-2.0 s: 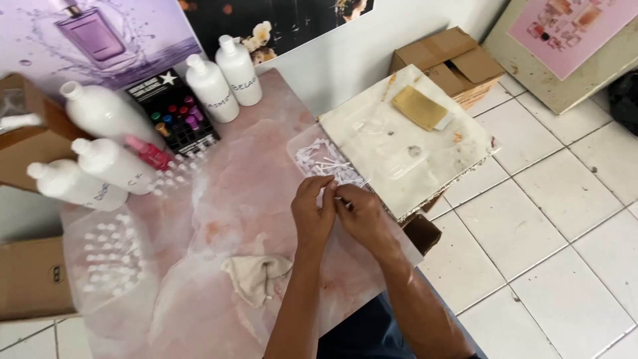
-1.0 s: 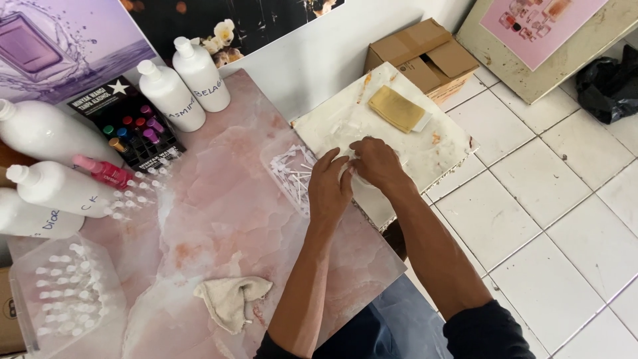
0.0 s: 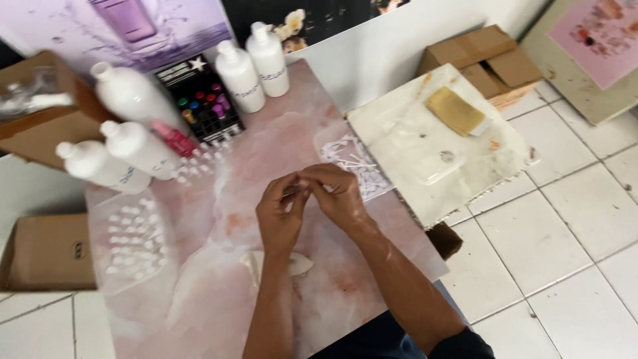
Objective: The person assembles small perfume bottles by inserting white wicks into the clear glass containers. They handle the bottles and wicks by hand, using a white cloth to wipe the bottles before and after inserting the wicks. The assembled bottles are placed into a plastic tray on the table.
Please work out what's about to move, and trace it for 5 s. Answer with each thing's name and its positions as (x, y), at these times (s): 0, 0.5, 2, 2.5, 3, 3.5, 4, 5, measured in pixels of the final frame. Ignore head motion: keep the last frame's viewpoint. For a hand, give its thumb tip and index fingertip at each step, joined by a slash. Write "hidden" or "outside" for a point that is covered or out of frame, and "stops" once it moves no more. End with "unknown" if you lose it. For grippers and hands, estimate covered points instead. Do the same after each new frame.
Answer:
white cloth: (287, 265) (287, 265) (256, 226) (258, 228) (255, 210) (256, 211) (248, 218) (238, 212)
small clear glass vial: (300, 186) hidden (225, 217) (232, 222) (221, 224) hidden hidden hidden
left hand: (306, 189)/(297, 173) (255, 218)/(247, 205) (233, 220)/(233, 207) (246, 215)/(248, 216) (232, 216)/(236, 210) (250, 218)/(252, 199) (247, 216)/(246, 209) (228, 211)/(226, 194)
right hand: (300, 177)/(297, 176) (246, 213)/(241, 216) (269, 206)/(268, 208) (252, 224)/(250, 213) (276, 194)/(272, 184) (259, 202)/(262, 207) (256, 215)/(248, 215) (251, 210)/(248, 214)

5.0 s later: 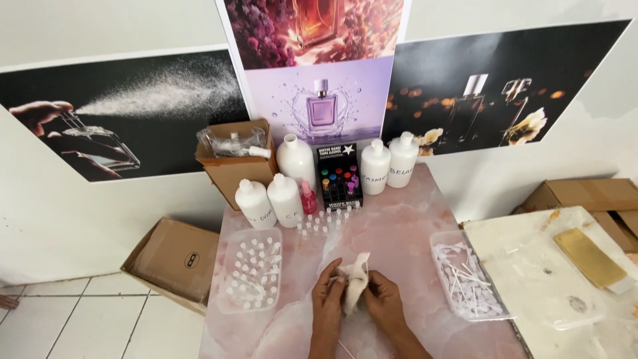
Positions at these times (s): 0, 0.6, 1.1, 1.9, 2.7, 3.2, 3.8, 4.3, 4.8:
white cloth: (355, 281) (353, 285) (353, 294) (355, 290) (362, 283) (351, 288) (356, 296) (355, 301) (357, 290)
left hand: (343, 276)/(343, 260) (347, 282)/(347, 273) (345, 280)/(348, 277) (351, 278)/(353, 289) (352, 276)/(353, 283) (344, 284)/(348, 286) (341, 271)/(342, 296) (336, 270)/(336, 295) (345, 276)/(350, 276)
right hand: (358, 283)/(355, 285) (355, 283)/(350, 271) (353, 279)/(351, 277) (362, 277)/(350, 273) (364, 277)/(355, 265) (357, 279)/(349, 262) (358, 279)/(346, 275) (346, 295)/(343, 273) (350, 291)/(348, 273)

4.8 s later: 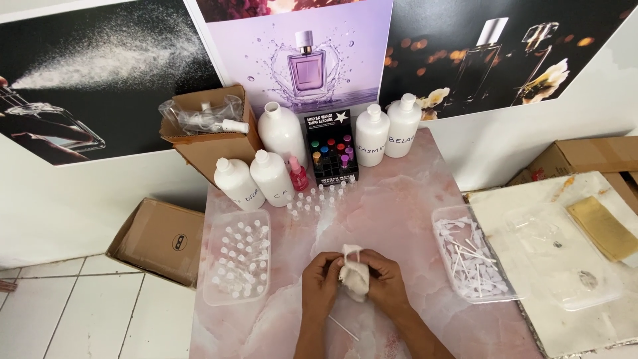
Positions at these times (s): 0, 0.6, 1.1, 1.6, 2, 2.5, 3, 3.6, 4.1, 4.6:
white cloth: (354, 274) (355, 278) (358, 273) (363, 269) (341, 269) (354, 274) (356, 266) (341, 256) (348, 258) (357, 267)
left hand: (341, 259)/(346, 259) (344, 258)/(349, 247) (349, 277)/(355, 257) (357, 281)/(360, 252) (341, 269)/(334, 254) (351, 270)/(346, 260) (355, 265)/(352, 259) (338, 256)/(337, 255) (344, 259)/(344, 256) (356, 268)/(357, 269)
right hand: (346, 276)/(344, 257) (357, 270)/(351, 260) (359, 266)/(354, 253) (367, 260)/(374, 233) (354, 269)/(343, 249) (362, 260)/(349, 248) (363, 264)/(349, 250) (356, 264)/(349, 242) (358, 260)/(352, 259) (361, 255)/(353, 270)

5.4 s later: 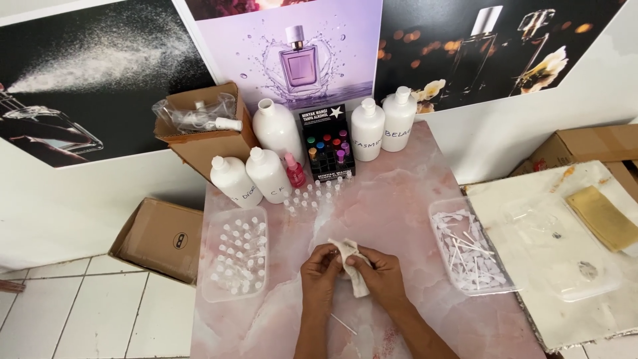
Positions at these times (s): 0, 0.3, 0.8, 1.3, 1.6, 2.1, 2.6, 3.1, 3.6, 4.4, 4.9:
white cloth: (352, 264) (353, 269) (352, 248) (368, 248) (336, 250) (341, 254) (355, 274) (363, 250) (348, 254) (356, 259) (353, 258)
small clear glass vial: (332, 253) (336, 248) (341, 251) (346, 255) (343, 256) (338, 259) (333, 261) (327, 250) hidden hidden (336, 275)
left hand: (343, 257)/(341, 247) (338, 252)/(341, 241) (350, 257)/(349, 250) (352, 256)/(356, 242) (345, 255)/(345, 247) (341, 254)/(336, 242) (345, 258)/(343, 248) (335, 253)/(327, 246) (344, 261)/(345, 252) (349, 262)/(351, 256) (350, 261)/(353, 257)
right hand: (349, 258)/(345, 247) (346, 259)/(342, 264) (348, 255)/(344, 241) (372, 239)/(359, 245) (341, 263)/(334, 248) (345, 259)/(342, 236) (350, 254)/(341, 259) (372, 247)/(361, 234) (348, 263)/(340, 250) (352, 252)/(344, 244) (362, 251)/(364, 259)

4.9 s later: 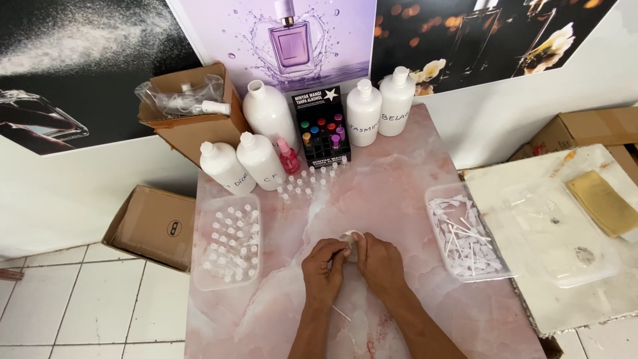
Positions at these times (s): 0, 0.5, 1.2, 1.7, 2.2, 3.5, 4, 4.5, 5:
white cloth: (350, 244) (351, 235) (338, 237) (364, 224) (373, 261) stops
small clear glass vial: (331, 262) (336, 244) (331, 250) (303, 239) (299, 245) (315, 282) (321, 296) (317, 296) (307, 293)
white plastic wick: (341, 312) (341, 312) (341, 312) (341, 312) hidden (328, 289) (330, 305) stops
left hand: (345, 249)/(349, 245) (341, 243)/(343, 239) (341, 248)/(342, 239) (309, 238)/(308, 232) (297, 242)/(304, 232) (315, 276)/(322, 272) (337, 296)/(336, 287) (333, 296)/(332, 288) (320, 290)/(316, 282)
right hand: (358, 238)/(361, 246) (349, 238)/(344, 226) (345, 244)/(336, 226) (342, 248)/(342, 239) (333, 276)/(336, 281) (338, 282)/(336, 284) (337, 290)/(332, 292) (336, 293)/(330, 296) (339, 290)/(330, 290)

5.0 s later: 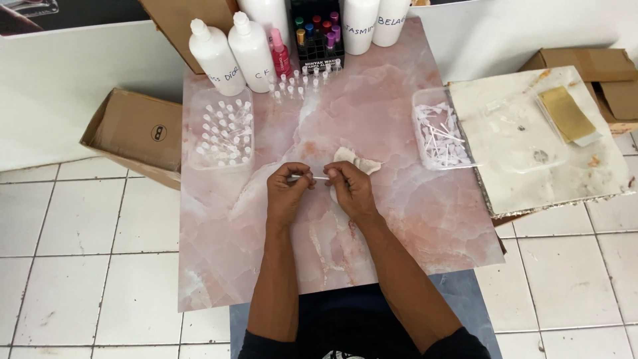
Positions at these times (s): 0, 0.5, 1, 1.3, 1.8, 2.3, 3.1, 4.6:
small clear glass vial: (299, 178) (302, 173) (304, 149) (313, 140) (316, 137) (313, 133) (320, 137) (320, 132)
white plastic wick: (321, 178) (315, 170) (324, 142) (328, 131) (327, 122) (327, 117) (334, 119) (336, 116)
left hand: (311, 176)/(307, 169) (303, 165)/(313, 163) (311, 144)/(311, 141) (321, 142)/(319, 134) (326, 142)/(320, 131) (327, 141)/(318, 123) (328, 142)/(323, 130) (328, 137)/(323, 127)
right hand: (330, 169)/(322, 170) (325, 170)/(319, 168) (340, 142)/(336, 143) (341, 143)/(337, 144) (344, 131)/(338, 133) (339, 134)/(334, 132) (347, 132)/(340, 132) (349, 132)/(343, 129)

